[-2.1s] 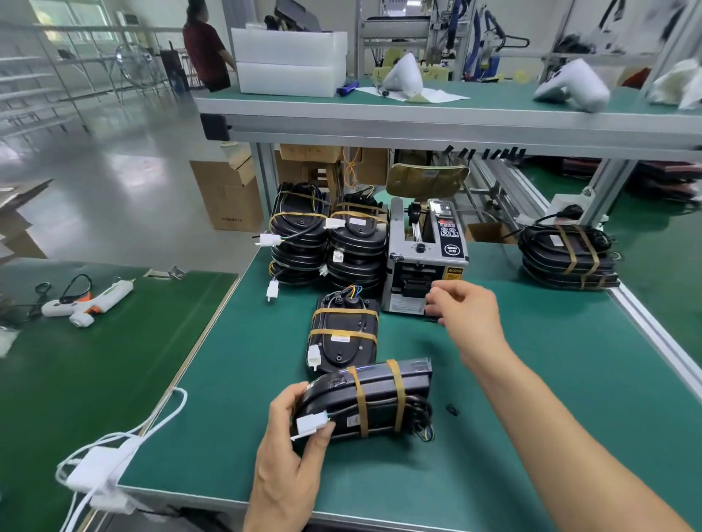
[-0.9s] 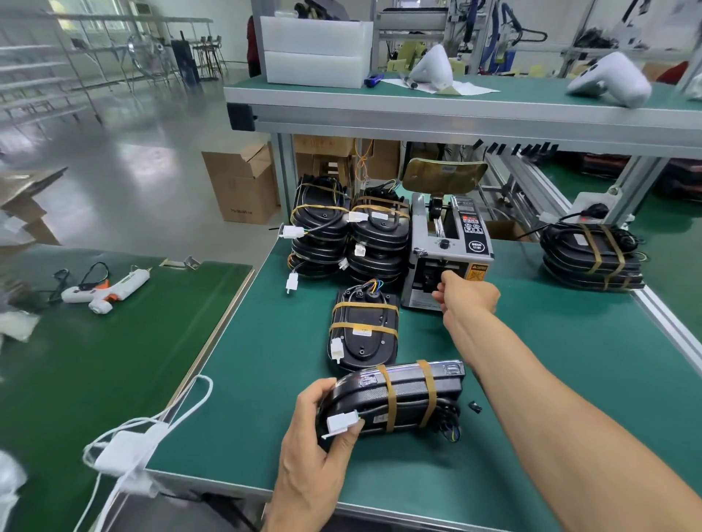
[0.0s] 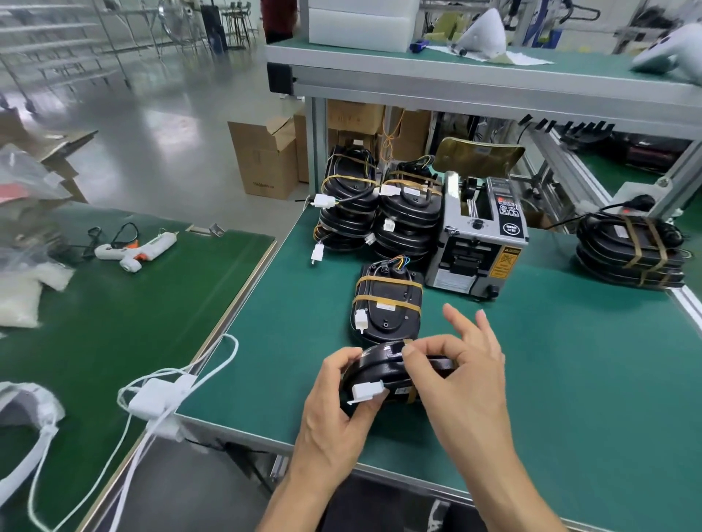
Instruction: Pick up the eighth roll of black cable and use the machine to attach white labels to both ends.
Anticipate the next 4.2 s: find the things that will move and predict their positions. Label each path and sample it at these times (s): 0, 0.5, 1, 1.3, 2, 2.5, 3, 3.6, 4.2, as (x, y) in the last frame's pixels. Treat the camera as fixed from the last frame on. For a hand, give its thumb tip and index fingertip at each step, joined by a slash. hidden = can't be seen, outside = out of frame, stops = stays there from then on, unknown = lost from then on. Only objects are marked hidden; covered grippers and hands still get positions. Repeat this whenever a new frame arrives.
black oval unit with cable and yellow bands: (395, 371) (392, 373) (392, 372) (392, 372) (393, 371) (402, 372) (407, 373) (416, 371) (418, 370)
right hand: (404, 348)/(401, 341) (399, 354)/(398, 370) (400, 356)/(398, 373) (396, 356)/(398, 370) (397, 356)/(401, 368) (399, 344)/(412, 344) (375, 347)/(416, 324) (483, 270)/(478, 266) (475, 257)/(474, 256)

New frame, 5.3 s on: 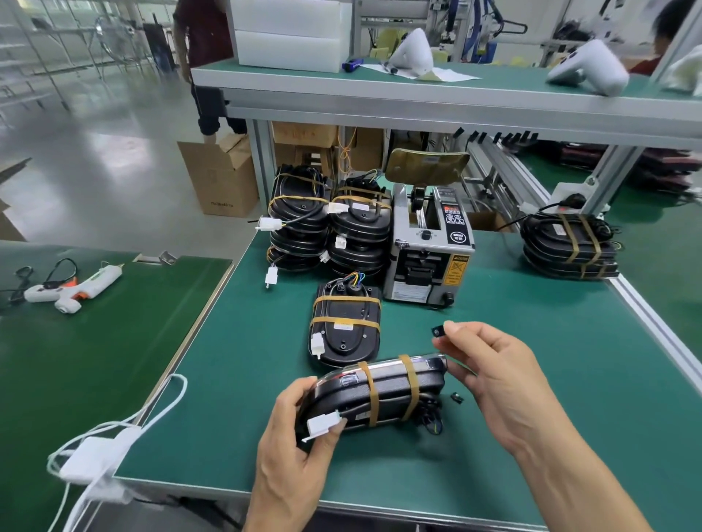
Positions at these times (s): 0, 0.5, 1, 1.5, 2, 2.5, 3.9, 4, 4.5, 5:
black oval unit with cable and yellow bands: (373, 394) (373, 394) (373, 395) (372, 394) (374, 395) (371, 395) (361, 387) stops
small piece of black tape: (438, 330) (436, 358) hidden hidden hidden hidden hidden hidden hidden hidden
left hand: (341, 427)/(323, 385) (339, 426)/(319, 383) (341, 426)/(319, 382) (341, 427)/(320, 381) (340, 425)/(320, 382) (347, 432)/(319, 383) (353, 438)/(331, 391) (352, 438)/(330, 392) (352, 438)/(329, 390) (347, 434)/(328, 390)
right hand: (443, 327)/(445, 340) (436, 359)/(437, 365) (434, 365)/(438, 359) (433, 358)/(441, 344) (452, 361)/(440, 346) (433, 360)/(428, 344) (419, 264)/(429, 268) (423, 263)/(430, 267) (430, 262)/(430, 267) (455, 307)/(453, 310)

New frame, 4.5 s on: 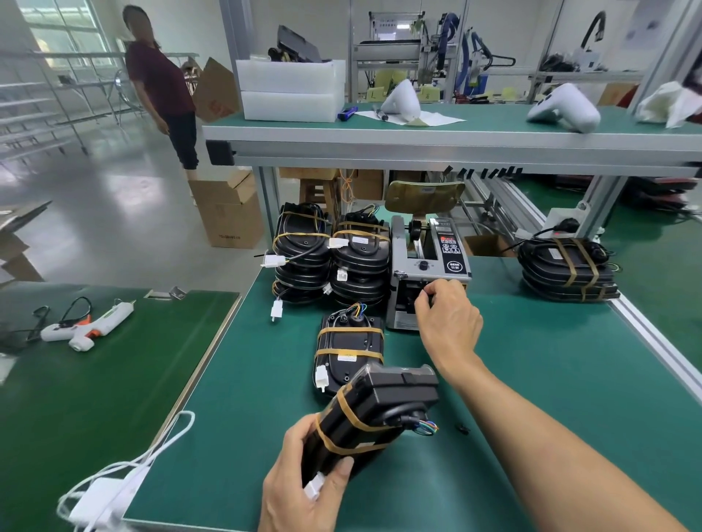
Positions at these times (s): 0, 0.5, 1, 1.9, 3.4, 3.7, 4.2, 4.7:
black oval unit with cable and yellow bands: (364, 419) (364, 419) (364, 420) (364, 420) (367, 420) (352, 412) hidden hidden
small piece of black tape: hidden (449, 332) (415, 378) (409, 377) hidden hidden hidden hidden
left hand: (357, 473)/(333, 424) (352, 469)/(332, 423) (347, 467)/(327, 422) (349, 469)/(334, 427) (352, 458)/(333, 424) (330, 448)/(315, 414) unknown
right hand: (429, 291)/(429, 296) (450, 337)/(449, 341) (418, 376)/(412, 380) (412, 375)/(408, 380) (416, 371)/(415, 365) (433, 388)/(424, 357) unknown

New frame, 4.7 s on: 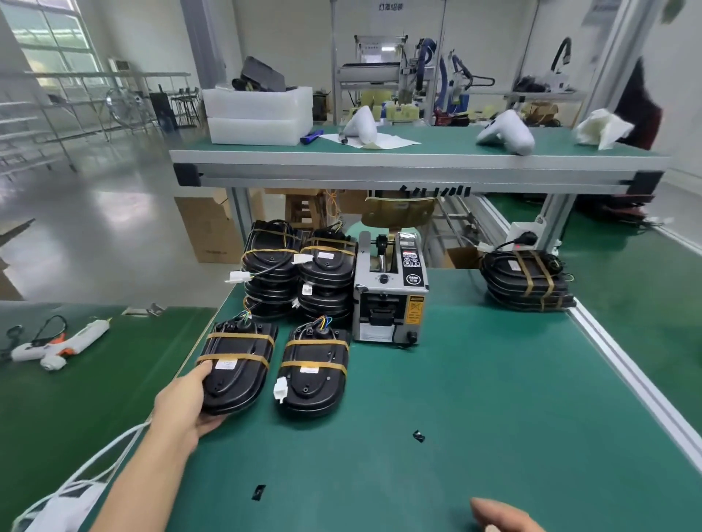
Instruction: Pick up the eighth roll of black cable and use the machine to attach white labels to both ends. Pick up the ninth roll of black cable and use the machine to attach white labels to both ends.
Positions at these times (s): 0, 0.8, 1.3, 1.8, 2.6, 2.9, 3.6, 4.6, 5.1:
black oval unit with cable and yellow bands: (525, 269) (525, 269) (525, 269) (525, 269) hidden hidden (361, 404) (324, 433) (327, 374)

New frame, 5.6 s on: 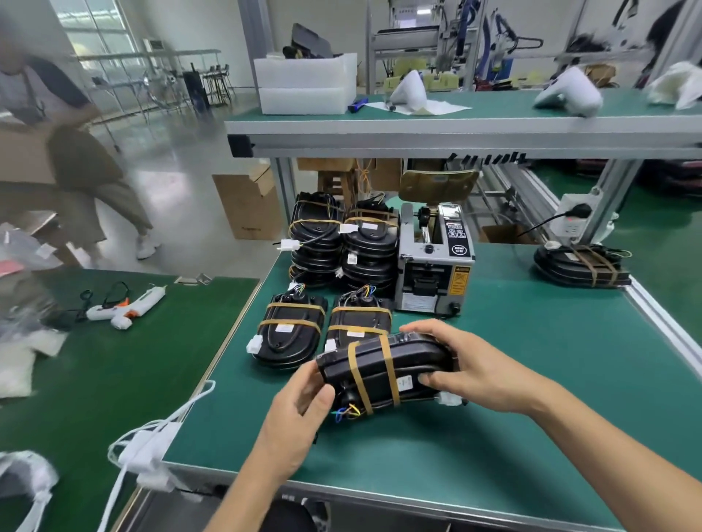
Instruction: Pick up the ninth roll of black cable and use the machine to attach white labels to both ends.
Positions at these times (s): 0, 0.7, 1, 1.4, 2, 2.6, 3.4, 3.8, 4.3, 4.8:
black oval unit with cable and yellow bands: (386, 371) (386, 381) (386, 384) (387, 385) (388, 385) (384, 393) (382, 390) (384, 389) stops
left hand: (337, 382)/(325, 356) (348, 392)/(344, 369) (348, 397)/(345, 370) (351, 401)/(347, 370) (351, 402)/(347, 371) (351, 402)/(347, 373) (351, 399)/(347, 373) (352, 399)/(349, 374) (352, 404)/(347, 374) (352, 405)/(347, 374)
right hand: (424, 376)/(402, 328) (424, 333)/(417, 314) (442, 288)/(431, 290) (435, 286)/(429, 290) (429, 280)/(434, 284) (352, 373)/(348, 366) (346, 383)/(346, 399) (338, 379)/(341, 393) (389, 347)/(392, 346) (437, 282)/(429, 285)

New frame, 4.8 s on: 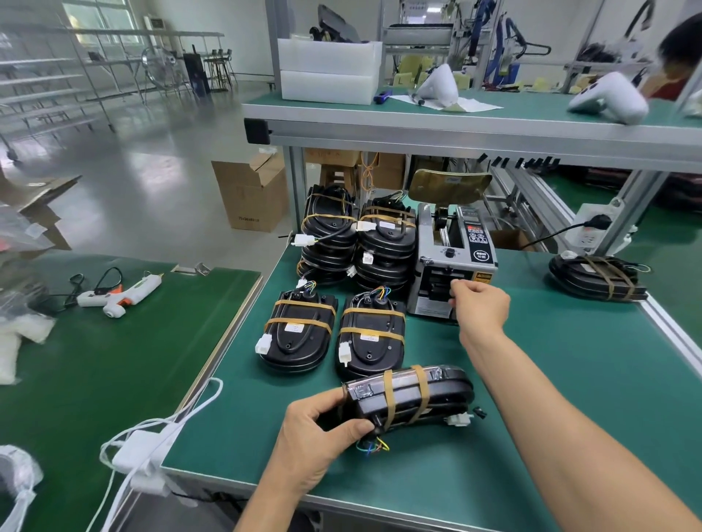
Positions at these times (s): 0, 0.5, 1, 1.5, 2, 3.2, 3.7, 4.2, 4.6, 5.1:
small piece of black tape: hidden hidden hidden (442, 320) (441, 370) hidden hidden hidden hidden hidden
right hand: (456, 288)/(450, 291) (447, 286)/(447, 284) (423, 298)/(422, 299) (444, 319)/(451, 323) (449, 366)/(449, 379) (436, 363)/(447, 359) (439, 361)/(440, 351) (462, 292)/(454, 290) (451, 290)/(451, 282) (448, 284)/(446, 282)

